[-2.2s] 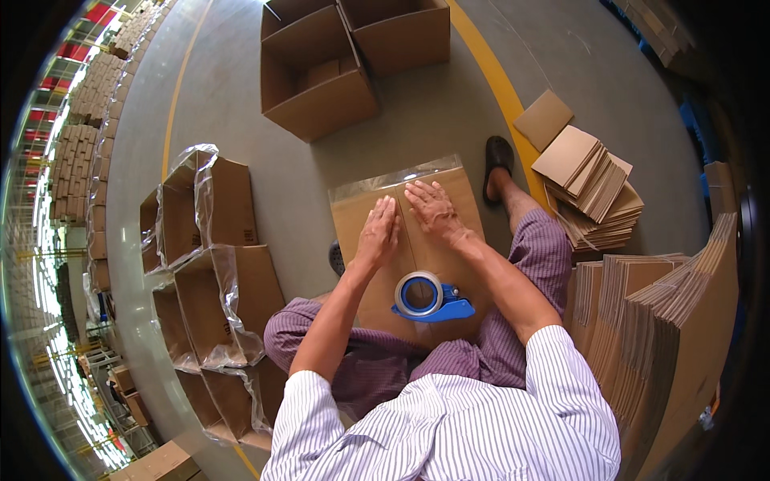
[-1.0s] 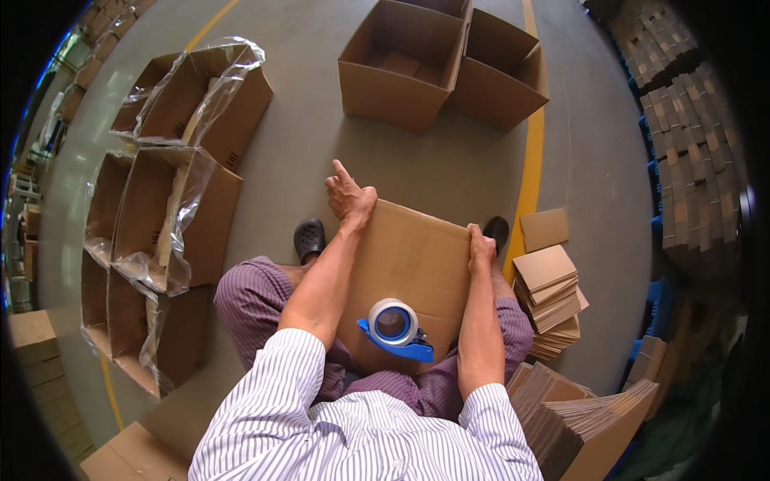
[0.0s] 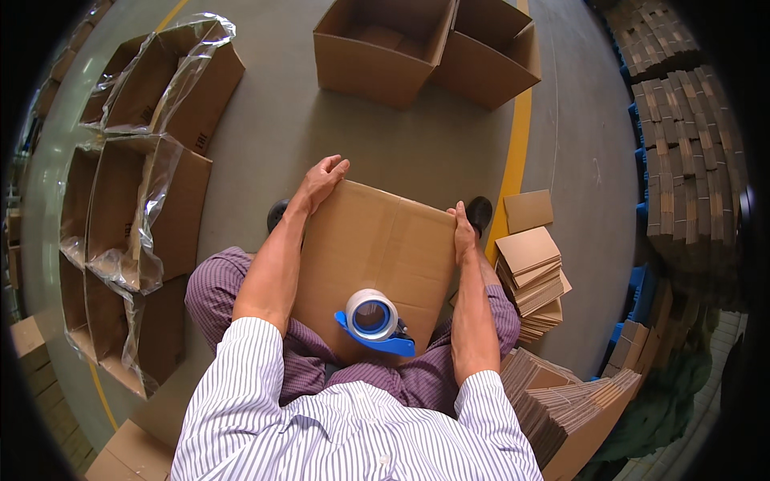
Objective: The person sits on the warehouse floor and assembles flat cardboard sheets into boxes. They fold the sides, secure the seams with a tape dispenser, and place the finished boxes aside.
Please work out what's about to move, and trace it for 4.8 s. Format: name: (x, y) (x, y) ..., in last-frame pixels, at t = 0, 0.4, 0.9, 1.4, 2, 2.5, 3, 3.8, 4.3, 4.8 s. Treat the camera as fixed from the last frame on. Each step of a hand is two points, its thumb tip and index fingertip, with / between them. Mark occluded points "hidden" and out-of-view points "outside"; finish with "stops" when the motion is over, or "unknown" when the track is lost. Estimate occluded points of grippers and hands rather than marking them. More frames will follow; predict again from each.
taped brown cardboard box: (378, 265) (376, 268) (392, 274) (395, 273) (394, 262) (355, 257) (318, 246) (317, 241) (397, 260) (525, 212)
blue tape dispenser: (374, 323) (374, 323) (374, 323) (374, 323) (374, 323) (348, 278) (168, 228) (165, 220) (172, 207) (179, 209)
left hand: (341, 159)/(338, 159) (332, 173)/(334, 182) (361, 170)/(357, 186) (384, 180)/(372, 184) (386, 285)/(383, 270) (327, 293)/(332, 282) (184, 248)/(175, 240) (183, 237)/(170, 235) (187, 229)/(175, 224) (192, 233)/(181, 233)
right hand: (458, 202)/(442, 209) (459, 213)/(446, 218) (477, 229)/(465, 229) (485, 232)/(475, 232) (463, 278)/(446, 283) (429, 262)/(413, 252) (373, 260)/(388, 251) (398, 264)/(391, 265) (401, 269)/(405, 276) (491, 216)/(497, 224)

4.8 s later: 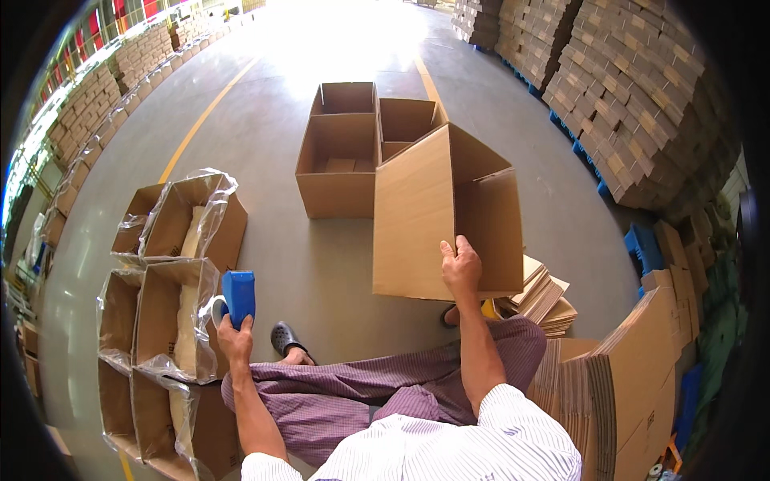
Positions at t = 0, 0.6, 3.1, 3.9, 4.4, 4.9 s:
taped brown cardboard box: (448, 216) (418, 173) stops
blue tape dispenser: (236, 298) (247, 289) (262, 281) (252, 285) (273, 283) (274, 255)
left hand: (248, 316)/(237, 318) (253, 312)/(242, 313) (271, 295)/(260, 291) (263, 296)/(253, 290) (270, 294)/(266, 290) (270, 276)/(261, 274)
right hand: (443, 239)/(452, 245) (416, 305)/(421, 300) (371, 373)/(373, 367) (422, 331)/(425, 323) (460, 326)/(465, 321) (481, 289)/(489, 289)

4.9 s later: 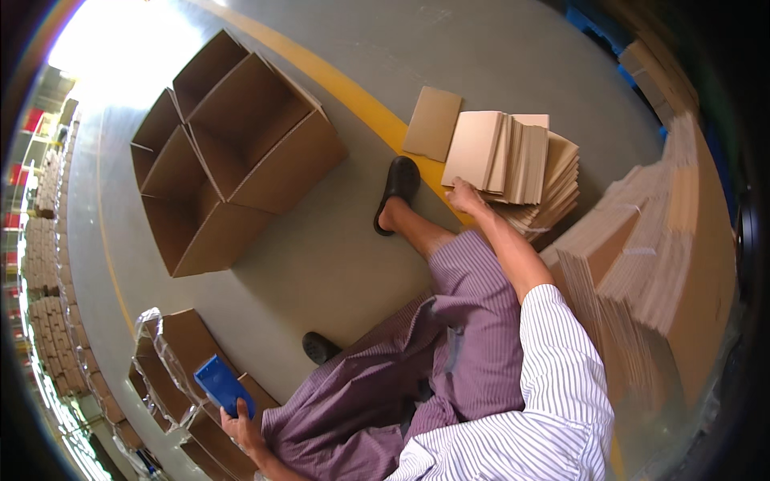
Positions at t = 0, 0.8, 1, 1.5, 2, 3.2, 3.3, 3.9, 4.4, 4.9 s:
blue tape dispenser: (223, 387) (222, 387) (225, 388) (241, 393) (249, 400) (247, 384) (246, 386) (248, 383) (247, 371) (247, 386)
small cardboard insert sheet: (432, 123) (414, 121) (422, 118) (360, 72) (241, 113) hidden hidden hidden hidden hidden
foldable cardboard box with EAC mark: (704, 265) (704, 265) (704, 265) (704, 265) (704, 265) (704, 265) (704, 265) (708, 287) (698, 262) (703, 241)
left hand: (240, 401)/(234, 401) (238, 399)/(230, 401) (240, 400)/(230, 398) (260, 409)/(249, 410) (267, 418)/(257, 417) (260, 402)/(253, 397) (260, 402)/(253, 397) (262, 399)/(255, 394) (260, 391)/(251, 386) (265, 403)/(256, 397)
right hand: (440, 192)/(451, 182) (425, 146)/(454, 143) (434, 143)/(449, 143) (414, 92)/(421, 86) (283, 95)/(294, 84) (514, 359)/(519, 342) (566, 344)/(586, 328) (620, 370)/(639, 351) (681, 376)/(666, 362) (703, 343)/(697, 340)

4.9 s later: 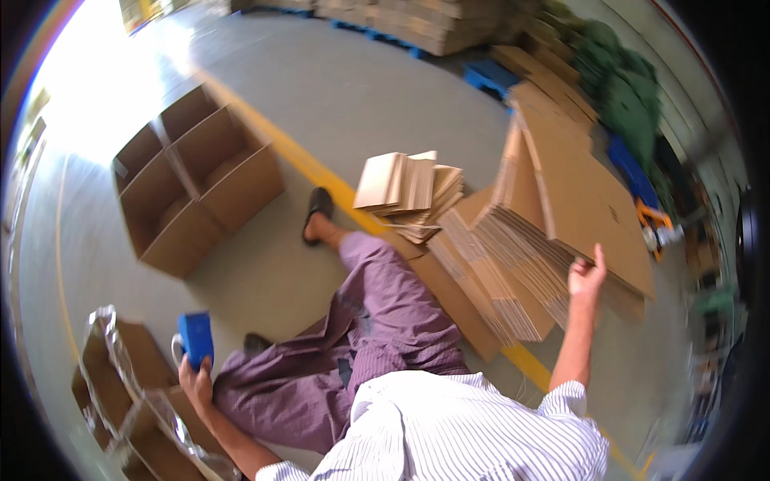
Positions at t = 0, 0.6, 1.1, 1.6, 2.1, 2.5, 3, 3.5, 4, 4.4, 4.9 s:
blue tape dispenser: (194, 340) (197, 345) (180, 362) (208, 343) (237, 302) (241, 309) (228, 313) (175, 328) (204, 346) (223, 331) (258, 334)
foldable cardboard box with EAC mark: (586, 198) (485, 119) (347, 241) (313, 282) (282, 260) (285, 259) (290, 258) (275, 281) (284, 283) stops
left hand: (208, 359)/(200, 356) (208, 359)/(200, 361) (193, 368)/(185, 369) (216, 355)/(197, 342) (282, 325)/(256, 308) (279, 331)/(254, 317) (262, 330)/(251, 312) (203, 331)/(195, 320) (238, 339)/(222, 330) (266, 329)/(242, 317) (294, 335)/(284, 331)
right hand: (600, 243)/(595, 246) (528, 212)/(523, 199) (423, 248)/(414, 238) (329, 300)/(335, 297) (272, 280)/(279, 277) (277, 282)/(293, 253) (325, 208)/(343, 183) (376, 259)/(362, 230) (386, 284)/(365, 245) (371, 292)/(358, 248) (350, 319)/(334, 268)

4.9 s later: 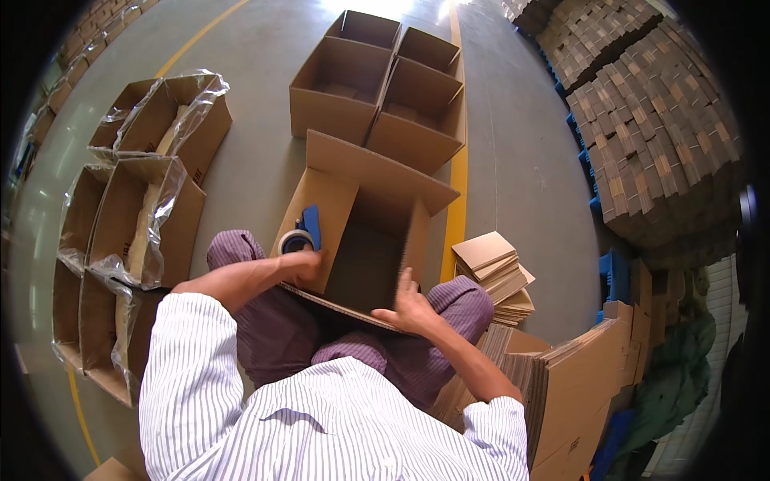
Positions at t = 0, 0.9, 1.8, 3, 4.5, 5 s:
blue tape dispenser: (302, 236) (276, 207) (263, 200) (252, 204) (329, 217) (348, 244)
foldable cardboard box with EAC mark: (361, 234) (370, 241) (361, 246) (346, 262) (356, 253) (351, 252)
left hand: (323, 268)/(318, 256) (296, 244)/(298, 216) (280, 200)/(266, 192) (277, 217)/(266, 201) (327, 245)/(325, 207) (339, 240)/(336, 238)
right hand: (378, 312)/(411, 271) (340, 272)/(333, 249) (372, 249)/(376, 235) (423, 256)/(420, 263) (413, 257)/(412, 257) (407, 255)/(409, 252)

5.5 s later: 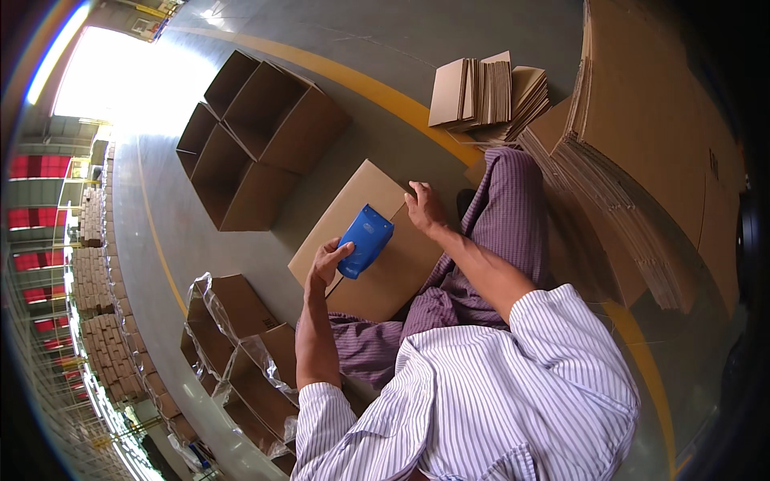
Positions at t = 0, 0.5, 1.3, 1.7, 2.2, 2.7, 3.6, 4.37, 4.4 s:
blue tape dispenser: (363, 240) (369, 238) (365, 242) (372, 236) (377, 238) (376, 237) (368, 252) (327, 313) (326, 313)
foldable cardboard box with EAC mark: (369, 240) (369, 240) (369, 240) (369, 240) (371, 241) (370, 241) (366, 249) (368, 259) (369, 258)
left hand: (350, 244)/(354, 246) (359, 240)/(359, 242) (360, 234)/(351, 244) (369, 224)/(357, 235) (372, 226)/(361, 237) (373, 224)/(363, 236) (368, 242)/(358, 252) (319, 313)/(320, 311) (319, 312)/(320, 311)
right hand: (403, 192)/(408, 183) (385, 198)/(379, 213) (404, 175)/(407, 188) (411, 175)/(415, 185) (415, 186)/(420, 193) (413, 195)/(420, 196) (392, 183)/(408, 169) (401, 178)/(410, 161) (402, 178)/(411, 160)

